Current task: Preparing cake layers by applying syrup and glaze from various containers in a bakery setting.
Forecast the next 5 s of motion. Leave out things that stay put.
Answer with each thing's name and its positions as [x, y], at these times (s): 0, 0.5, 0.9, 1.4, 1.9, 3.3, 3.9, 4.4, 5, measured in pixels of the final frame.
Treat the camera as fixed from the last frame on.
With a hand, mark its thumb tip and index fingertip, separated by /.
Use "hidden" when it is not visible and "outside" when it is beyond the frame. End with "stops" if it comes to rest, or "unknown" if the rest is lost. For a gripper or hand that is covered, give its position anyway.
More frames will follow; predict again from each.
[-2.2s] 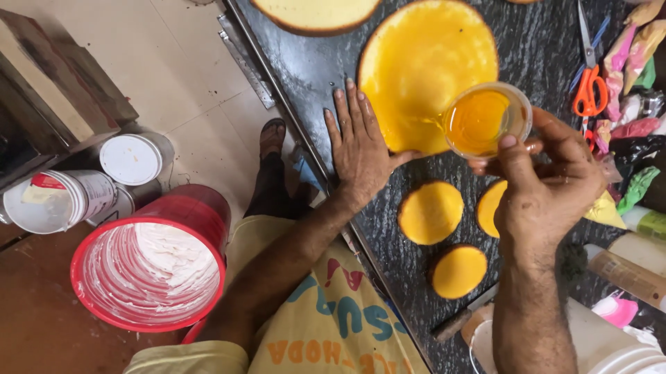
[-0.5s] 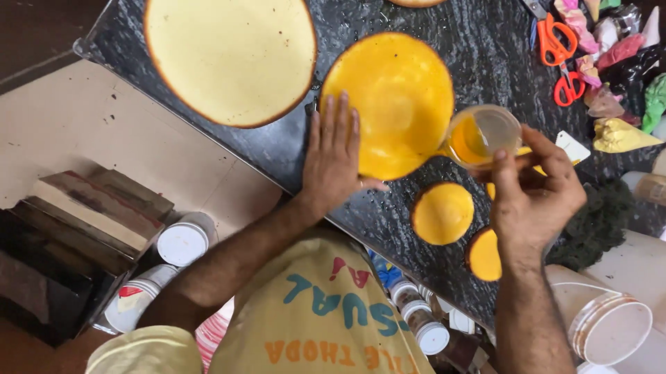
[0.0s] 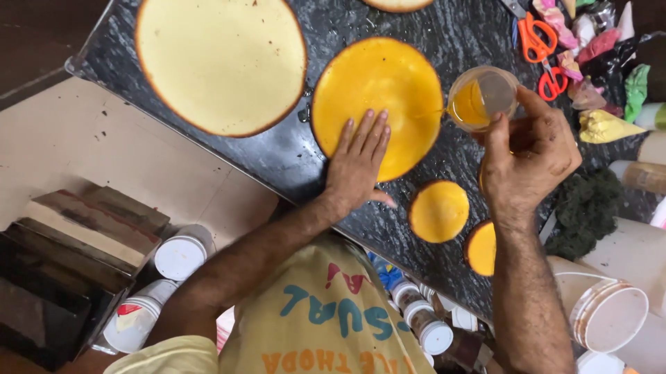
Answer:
small clear plastic cup: [483, 100] [521, 72] [454, 163] [566, 190] hidden [583, 248] [305, 72] outside outside
large round sponge cake layer: [377, 109] [379, 110] [390, 117] [378, 116] stops
large round sponge cake layer: [221, 56] [221, 56] [221, 56] [221, 56] hidden [246, 78] [240, 68] [227, 46] [236, 37]
left hand: [396, 200]/[384, 118] [424, 138]/[408, 44] [382, 219]/[368, 140] [390, 206]/[384, 134] [488, 273]/[493, 228] [265, 139]/[237, 122] [192, 71]/[171, 47] [240, 102]/[180, 26] [279, 125]/[249, 33]
right hand: [503, 111]/[514, 93] [542, 95]/[553, 74] [468, 177]/[483, 163] [568, 215]/[595, 213] [594, 320]/[602, 305] [589, 250]/[590, 224] [326, 87]/[328, 56] [261, 7]/outside [310, 6]/outside

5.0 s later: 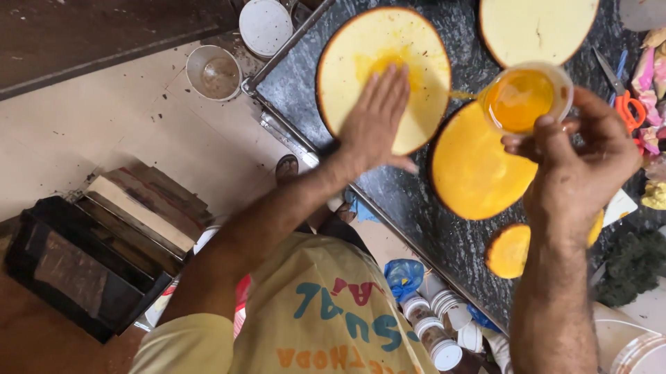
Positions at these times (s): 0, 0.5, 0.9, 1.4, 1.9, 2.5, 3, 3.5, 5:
small clear plastic cup: [527, 99] [492, 64] [543, 79] [449, 120] [512, 39] [463, 158] [433, 38] [573, 153] outside
large round sponge cake layer: [383, 81] [390, 87] [381, 86] [381, 101] [382, 103] [393, 103] [398, 102] [411, 95] [540, 244]
small white syrup bucket: [630, 343] [630, 343] [630, 343] [630, 343] [630, 343] [630, 343] [630, 343] hidden outside
left hand: [414, 169]/[403, 83] [389, 145]/[338, 65] [415, 161]/[409, 72] [378, 180]/[335, 101] [403, 119]/[374, 26] [387, 213]/[359, 135] [391, 146]/[341, 64] [426, 143]/[409, 59] outside/[629, 332]
right hand: [549, 117]/[563, 91] [512, 86]/[527, 57] [560, 98]/[585, 76] [473, 139]/[487, 118] [529, 60]/[558, 36] [478, 172]/[491, 162] [439, 64]/[451, 50] [581, 181]/[593, 179] outside

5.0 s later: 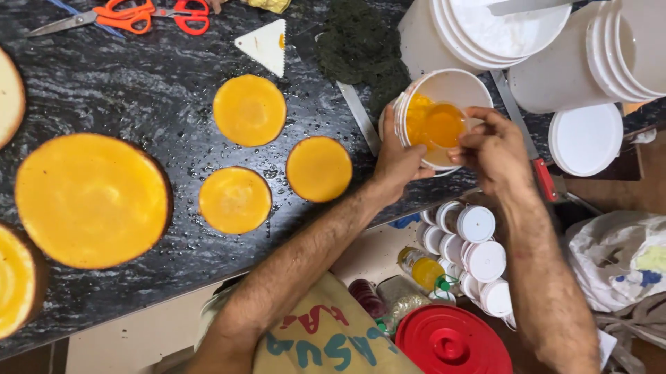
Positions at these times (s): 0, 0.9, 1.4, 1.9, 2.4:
small clear plastic cup: [444, 125] [27, 279] outside outside outside
large round sponge cake layer: [15, 280] outside outside outside outside
small white syrup bucket: [439, 119] [286, 232] stops
left hand: [423, 152]/[391, 108] [37, 319]/outside [25, 308]/outside [81, 295]/outside [3, 332]/outside
right hand: [464, 141]/[466, 116] [39, 284]/[22, 264] outside outside outside

